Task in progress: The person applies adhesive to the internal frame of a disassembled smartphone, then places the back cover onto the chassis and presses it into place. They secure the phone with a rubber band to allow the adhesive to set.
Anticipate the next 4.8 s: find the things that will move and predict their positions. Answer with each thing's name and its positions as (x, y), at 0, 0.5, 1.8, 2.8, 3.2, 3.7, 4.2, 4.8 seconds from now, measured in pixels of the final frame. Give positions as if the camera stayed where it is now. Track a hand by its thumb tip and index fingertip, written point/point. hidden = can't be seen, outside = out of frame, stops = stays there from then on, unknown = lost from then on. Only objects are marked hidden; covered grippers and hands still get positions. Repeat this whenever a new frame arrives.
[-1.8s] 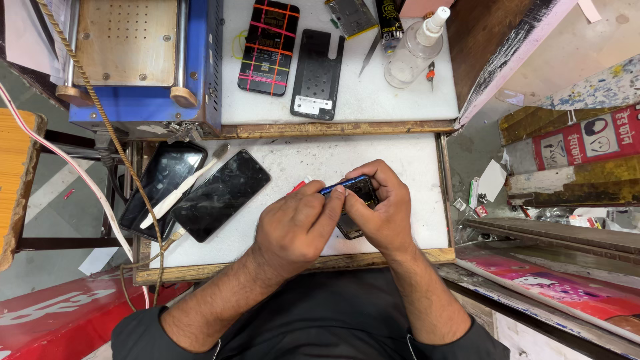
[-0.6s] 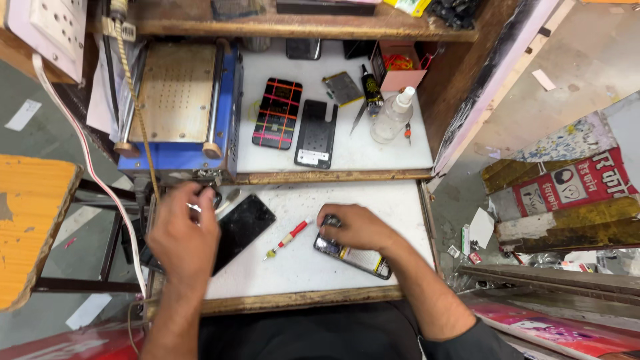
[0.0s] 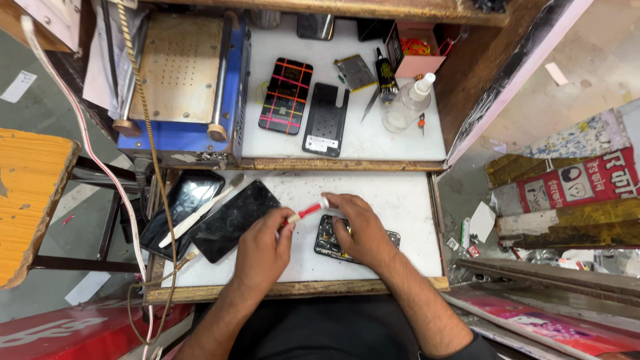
red and white screwdriver: (303, 213) (303, 203) (309, 206) (304, 209) (310, 211) (322, 218) (301, 213) (303, 210)
left hand: (291, 225)/(289, 214) (310, 221)/(285, 186) (317, 224)/(302, 191) (313, 221)/(294, 186) (317, 224)/(304, 195) (321, 230)/(327, 218) (312, 226)/(291, 192) (314, 227)/(296, 193)
right hand: (337, 221)/(326, 196) (332, 220)/(326, 211) stops

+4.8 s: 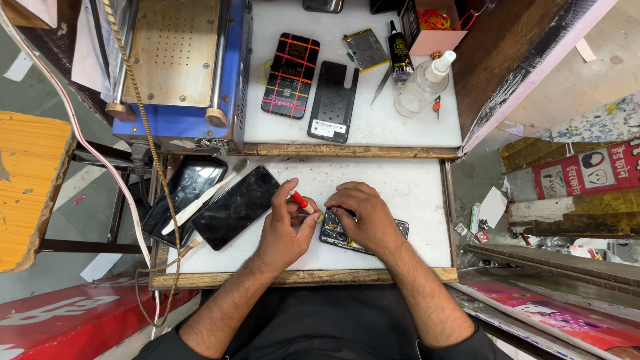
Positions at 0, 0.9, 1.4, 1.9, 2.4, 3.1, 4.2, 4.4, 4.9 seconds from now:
opened smartphone chassis: (364, 232) (363, 233) (362, 232) (363, 243) stops
red and white screwdriver: (303, 203) (306, 209) (307, 208) (308, 211) (397, 158) hidden (445, 78) stops
clear spray bottle: (423, 86) (423, 86) (423, 86) (423, 86) (423, 86) (421, 84) (330, 5) stops
black and yellow glue tube: (400, 54) (400, 54) (400, 54) (400, 54) (400, 54) (400, 54) (387, 31) (387, 34) (341, 222)
left hand: (316, 217)/(297, 182) (317, 220)/(298, 190) (318, 220)/(303, 191) (321, 222)/(297, 196) (307, 210)/(279, 187) (307, 212)/(302, 194) (308, 211)/(311, 203) (305, 208)/(307, 201) (322, 236)/(323, 226)
right hand: (335, 211)/(330, 204) (334, 212)/(329, 205) (333, 211)/(328, 204) (329, 219)/(320, 206) (393, 189)/(394, 177) (400, 97)/(452, 50) (389, 54)/(396, 22) (386, 49)/(400, 34) (330, 231)/(332, 215)

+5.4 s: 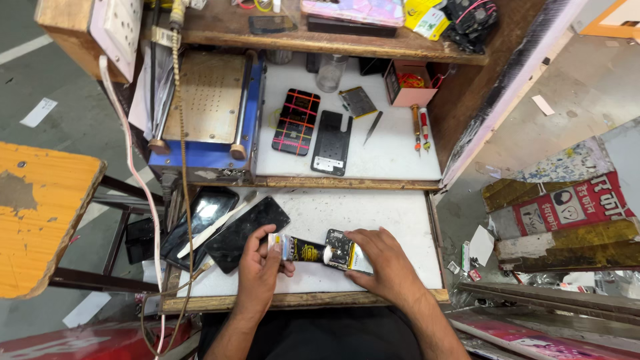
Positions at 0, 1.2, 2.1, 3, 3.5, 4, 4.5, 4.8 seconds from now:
opened smartphone chassis: (360, 253) (351, 243) stops
black and yellow glue tube: (300, 250) (313, 266) (313, 253) (376, 254) (377, 253) (379, 253) (379, 245) (379, 241)
small black glue cap: hidden (349, 267) (431, 234) (442, 226) stops
left hand: (276, 246)/(276, 231) (294, 264)/(297, 261) (298, 254)/(304, 246) (364, 259)/(361, 249) (364, 257)/(362, 247) (365, 254)/(364, 244) (368, 249)/(365, 239) (368, 246)/(366, 236)
right hand: (347, 276)/(347, 232) (345, 274)/(345, 266) (423, 232)/(424, 226) (438, 231)/(439, 221) stops

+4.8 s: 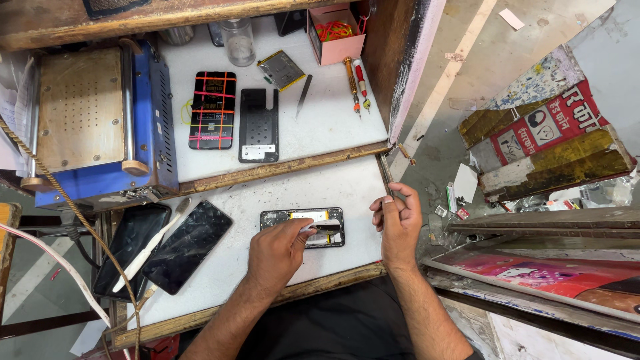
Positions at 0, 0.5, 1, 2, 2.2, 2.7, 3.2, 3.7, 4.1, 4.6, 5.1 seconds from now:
black and yellow glue tube: (321, 226) (320, 223) (321, 218) (315, 210) (311, 210) (300, 212) (287, 213) (272, 215) (256, 219) (241, 222) (232, 229)
left hand: (313, 233)/(309, 222) (312, 227)/(308, 217) (312, 220)/(308, 212) (305, 212)/(302, 204) (301, 211)/(298, 204) (290, 213)/(286, 205) (275, 213)/(272, 207) (262, 216)/(256, 209) (248, 218)/(241, 213) (229, 222)/(225, 216) (220, 229)/(216, 225)

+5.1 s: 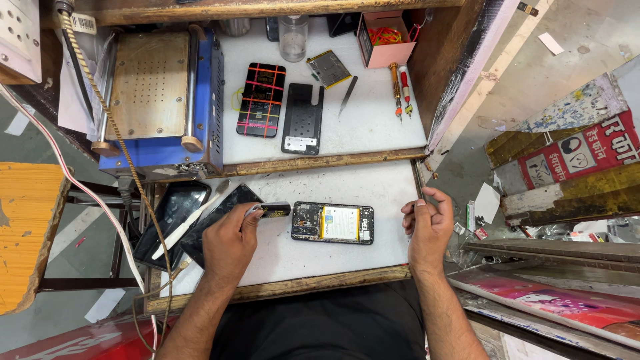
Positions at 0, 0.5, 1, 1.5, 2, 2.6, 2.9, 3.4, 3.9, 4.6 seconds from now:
black and yellow glue tube: (271, 211) (269, 223) (267, 235) (269, 243) (288, 242) (306, 241) (314, 241) (325, 241) (340, 240) (352, 238)
left hand: (260, 210)/(256, 206) (256, 225)/(253, 218) (254, 236)/(250, 229) (256, 245)/(251, 236) (277, 245)/(273, 236) (296, 242)/(291, 232) (302, 242)/(299, 231) (315, 242)/(312, 232) (330, 242)/(328, 232) (341, 239)/(339, 231)

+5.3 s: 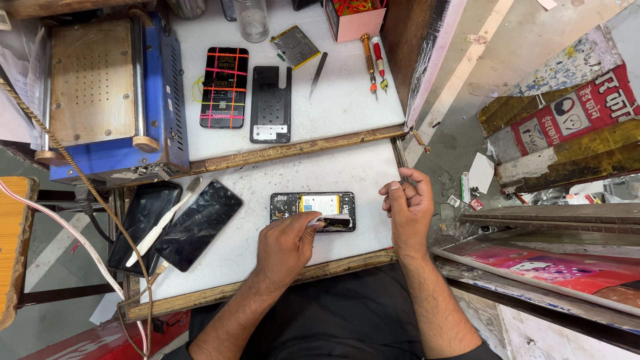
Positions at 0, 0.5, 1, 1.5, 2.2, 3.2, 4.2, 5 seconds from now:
black and yellow glue tube: (331, 222) (243, 214) (244, 224) (257, 221) (270, 227) (240, 234) (278, 239) (277, 240)
small black glue cap: (402, 181) hidden hidden hidden hidden hidden (329, 238) (326, 239)
left hand: (321, 224)/(316, 214) (231, 219)/(230, 205) (232, 226)/(228, 216) (245, 224)/(241, 214) (259, 230)/(255, 221) (227, 237)/(228, 228) (261, 233)/(272, 232) (260, 235)/(270, 234)
right hand: (395, 185)/(400, 174) (391, 185)/(387, 179) (391, 185)/(387, 179) (392, 185)/(388, 180) (393, 185)/(389, 179) (396, 186)/(392, 179) (334, 241)/(326, 234) (330, 242)/(322, 236)

